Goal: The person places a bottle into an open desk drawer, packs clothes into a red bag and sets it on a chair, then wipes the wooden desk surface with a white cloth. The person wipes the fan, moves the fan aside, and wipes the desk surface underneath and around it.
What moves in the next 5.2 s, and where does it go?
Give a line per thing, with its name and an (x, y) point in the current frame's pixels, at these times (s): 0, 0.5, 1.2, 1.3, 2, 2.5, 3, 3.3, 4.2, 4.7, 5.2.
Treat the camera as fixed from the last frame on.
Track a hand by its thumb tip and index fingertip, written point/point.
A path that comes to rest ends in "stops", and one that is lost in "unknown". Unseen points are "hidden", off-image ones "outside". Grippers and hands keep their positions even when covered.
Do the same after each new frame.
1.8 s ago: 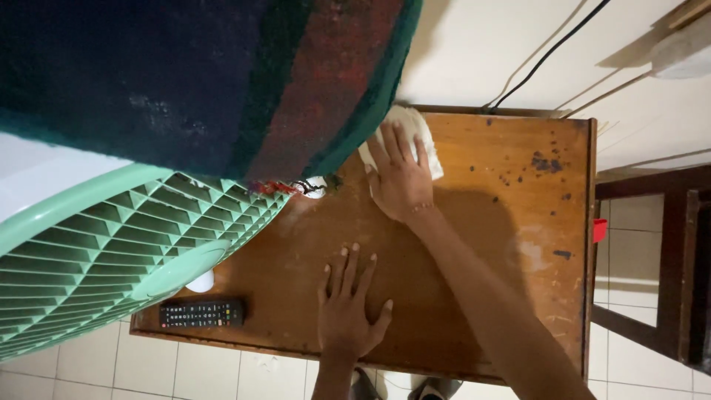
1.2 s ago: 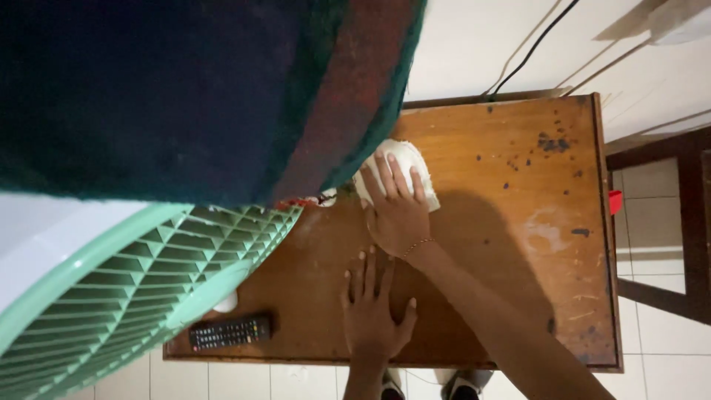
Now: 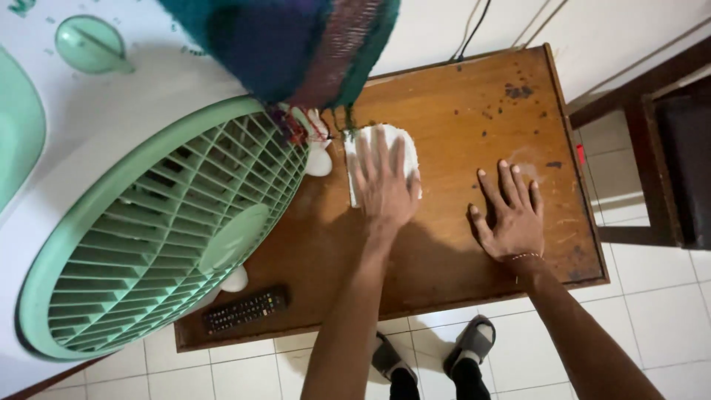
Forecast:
white cloth: (382, 164) (378, 168) (376, 182) (373, 170) (369, 163) (377, 177) (382, 190) (383, 175) (399, 173) (401, 183) (405, 197)
left hand: (415, 172)/(397, 138) (404, 168)/(387, 130) (399, 181)/(387, 146) (397, 173)/(383, 139) (396, 173)/(379, 139) (401, 183)/(389, 150) (407, 196)/(392, 163) (409, 180)/(396, 148) (424, 178)/(412, 147) (425, 189)/(414, 157) (427, 204)/(416, 172)
right hand: (471, 209)/(482, 172) (471, 210)/(482, 172) (469, 210)/(481, 172) (468, 210)/(480, 173) (464, 214)/(477, 172) (478, 238)/(484, 195) (478, 236)/(486, 194) (479, 236)/(487, 194) (476, 233)/(484, 191) stops

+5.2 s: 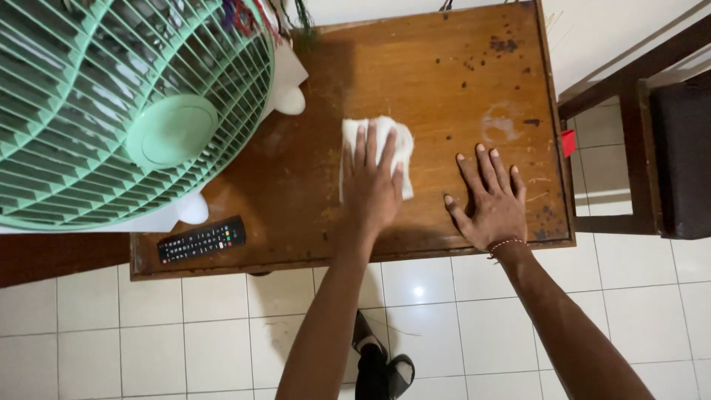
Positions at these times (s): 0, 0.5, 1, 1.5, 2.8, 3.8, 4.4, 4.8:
white cloth: (377, 159) (377, 161) (378, 171) (384, 180) (368, 193) (365, 199) (379, 184) (386, 184)
left hand: (401, 170)/(392, 135) (401, 170)/(390, 135) (402, 176)/(392, 140) (408, 184)/(396, 146) (391, 199)/(379, 164) (393, 202)/(379, 167) (409, 194)/(398, 156) (415, 192)/(401, 155)

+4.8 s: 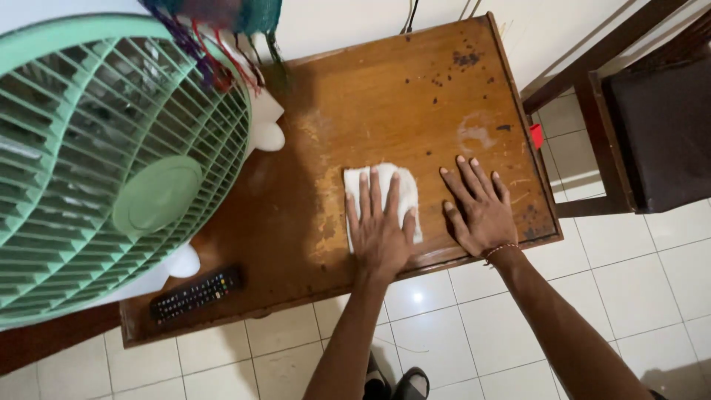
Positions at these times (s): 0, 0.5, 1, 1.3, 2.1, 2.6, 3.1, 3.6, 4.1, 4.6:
white cloth: (381, 206) (368, 192) (315, 194) (315, 200) (304, 231) (284, 220) (261, 213) (267, 214) (291, 225) (319, 285)
left hand: (412, 210)/(392, 174) (395, 196)/(378, 162) (339, 199)/(323, 167) (338, 202)/(320, 169) (328, 230)/(306, 197) (305, 220)/(282, 191) (283, 214)/(261, 186) (290, 218)/(272, 185) (317, 234)/(294, 199) (306, 281)/(312, 260)
right hand: (447, 204)/(445, 168) (458, 200)/(445, 168) (455, 198)/(444, 168) (453, 198)/(442, 168) (453, 198)/(444, 168) (453, 202)/(443, 170) (451, 201)/(442, 171) (445, 197)/(436, 167) (450, 186)/(445, 150) (423, 181)/(421, 150)

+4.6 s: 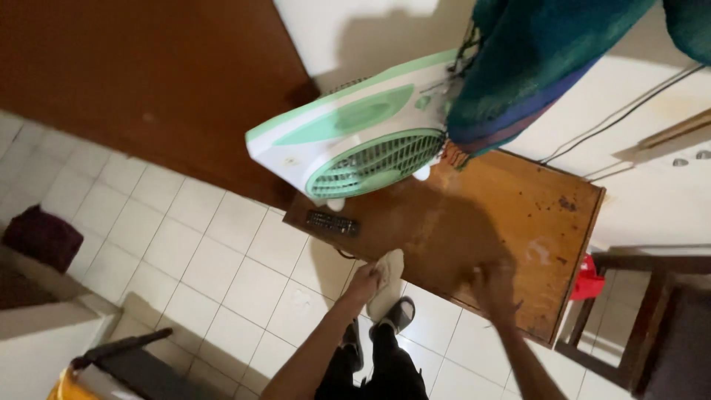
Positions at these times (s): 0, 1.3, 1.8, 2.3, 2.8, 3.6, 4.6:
white cloth: (386, 282) (398, 308) (377, 230) (345, 238) (352, 209) (453, 229) (383, 198)
black remote control: (332, 223) (306, 230) (325, 224) (346, 219) (358, 190) (366, 209) (340, 200)
left hand: (382, 275)/(390, 268) (320, 221)/(315, 228) (352, 197)/(367, 235) (369, 174)/(404, 212) (376, 152)/(403, 190) (390, 197)/(421, 189) (376, 149)/(427, 146)
right hand: (477, 274)/(489, 257) (416, 299)/(408, 289) (366, 234)/(385, 214) (353, 252)/(355, 237) (339, 232)/(336, 205) (441, 243)/(451, 225) (359, 207)/(369, 189)

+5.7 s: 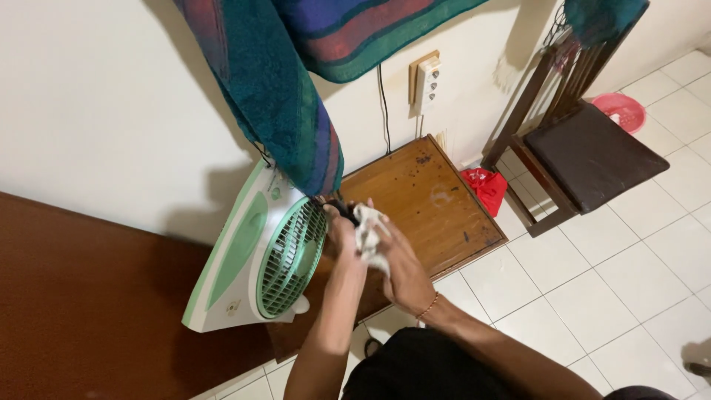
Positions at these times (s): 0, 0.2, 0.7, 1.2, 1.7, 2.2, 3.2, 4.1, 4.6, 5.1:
white cloth: (371, 234) (387, 251) (413, 284) (483, 305) (508, 277) (509, 268) (508, 272) (319, 313) (295, 268) (187, 320)
black remote control: (351, 219) (361, 223) (389, 235) (433, 264) (476, 231) (473, 226) (473, 232) stops
left hand: (325, 211)/(345, 204) (334, 210)/(354, 204) (374, 218)/(372, 210) (429, 251)/(427, 250) (450, 254)/(449, 255) (403, 283)/(412, 287) (405, 284)/(415, 286) (302, 314)/(308, 307) (243, 343)/(235, 330) (206, 357)/(170, 352)
right hand: (391, 253)/(376, 246) (409, 267)/(388, 262) (399, 269)/(408, 246) (442, 288)/(455, 266) (474, 251)/(489, 241) (476, 248)/(492, 240) (485, 254)/(503, 239) (335, 300)/(329, 285) (301, 262)/(294, 263) (189, 359)/(163, 339)

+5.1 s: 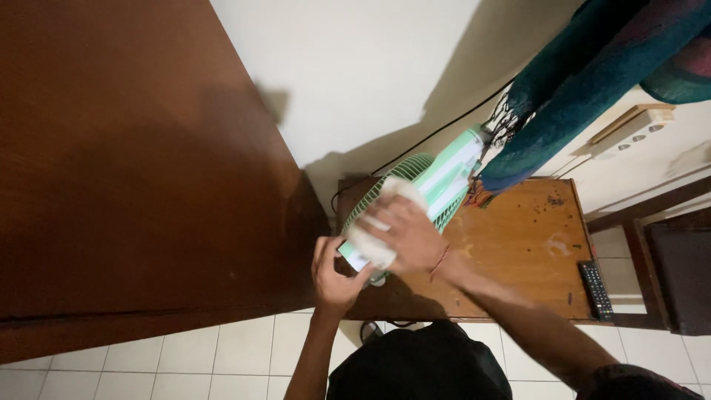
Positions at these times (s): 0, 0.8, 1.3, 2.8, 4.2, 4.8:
white cloth: (386, 220) (436, 165) (367, 218) (431, 173) (433, 191) (459, 195)
left hand: (374, 262)/(347, 235) (371, 257)/(348, 236) (362, 250)/(348, 233) (382, 227)/(372, 190) (382, 204)/(375, 186) (379, 205)/(376, 182)
right hand: (365, 255)/(357, 223) (402, 202)/(410, 168) (339, 264)/(338, 232) (423, 187)/(413, 180) (404, 210)/(407, 185) (447, 221)/(437, 200)

